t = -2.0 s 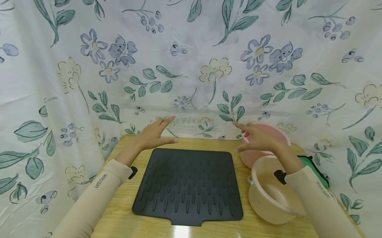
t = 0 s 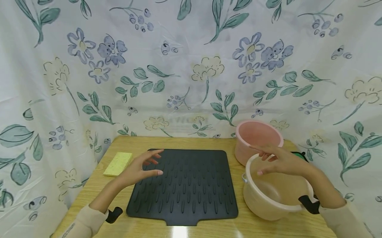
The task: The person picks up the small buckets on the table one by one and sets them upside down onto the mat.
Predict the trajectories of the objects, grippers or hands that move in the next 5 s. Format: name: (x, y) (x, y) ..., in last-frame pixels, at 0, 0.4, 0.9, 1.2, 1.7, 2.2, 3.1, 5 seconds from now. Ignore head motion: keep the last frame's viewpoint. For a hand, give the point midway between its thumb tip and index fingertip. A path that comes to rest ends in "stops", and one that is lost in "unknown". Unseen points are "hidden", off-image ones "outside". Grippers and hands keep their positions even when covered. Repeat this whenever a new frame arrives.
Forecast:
left hand: (158, 161) (156, 164) (155, 169) (155, 173) (155, 179) (155, 190) (156, 201) (157, 202)
right hand: (250, 158) (260, 160) (270, 164) (277, 167) (287, 170) (296, 171) (304, 174) unknown

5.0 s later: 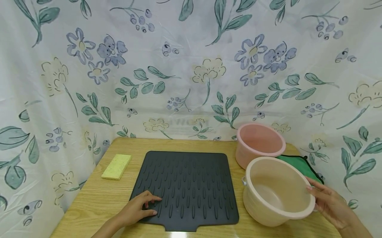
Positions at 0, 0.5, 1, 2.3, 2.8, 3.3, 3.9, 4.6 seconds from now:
cream plastic bucket: hidden hidden hidden (236, 180) (229, 174) (223, 175) (218, 176) (214, 178)
left hand: (156, 206) (156, 206) (157, 206) (156, 208) (156, 208) (157, 208) (168, 190) (171, 180)

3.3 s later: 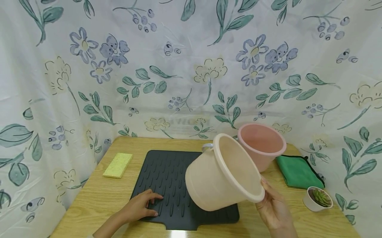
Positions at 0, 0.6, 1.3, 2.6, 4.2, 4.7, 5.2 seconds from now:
cream plastic bucket: (224, 174) (219, 175) (215, 177) (205, 179) (197, 185) (184, 182) (170, 178)
left hand: (158, 207) (169, 189) (172, 179) (168, 173) unknown
right hand: (257, 179) (254, 182) (250, 183) (238, 182) (229, 185) (223, 183) (225, 186)

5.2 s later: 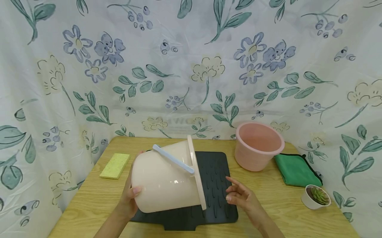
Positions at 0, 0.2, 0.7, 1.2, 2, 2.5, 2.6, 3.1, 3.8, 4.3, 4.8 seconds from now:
cream plastic bucket: (168, 178) (163, 177) (156, 172) (151, 174) (141, 177) (136, 177) (135, 177) (135, 176) (139, 175) (144, 174) (148, 174)
right hand: (223, 186) (225, 189) (226, 192) (226, 195) (226, 199) stops

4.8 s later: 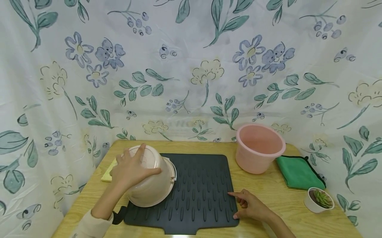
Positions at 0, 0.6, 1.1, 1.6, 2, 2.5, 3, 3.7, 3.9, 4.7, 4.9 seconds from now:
left hand: (149, 155) (155, 153) (157, 152) (157, 152) (157, 151) (159, 150) (177, 160) (185, 191) (183, 193) (180, 201) (178, 206)

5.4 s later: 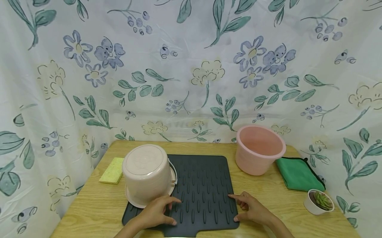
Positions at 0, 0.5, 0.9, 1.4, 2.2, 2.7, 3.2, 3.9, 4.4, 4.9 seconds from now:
right hand: (227, 205) (230, 200) (239, 191) (253, 180) (275, 166) (283, 155) (283, 148) (281, 147) stops

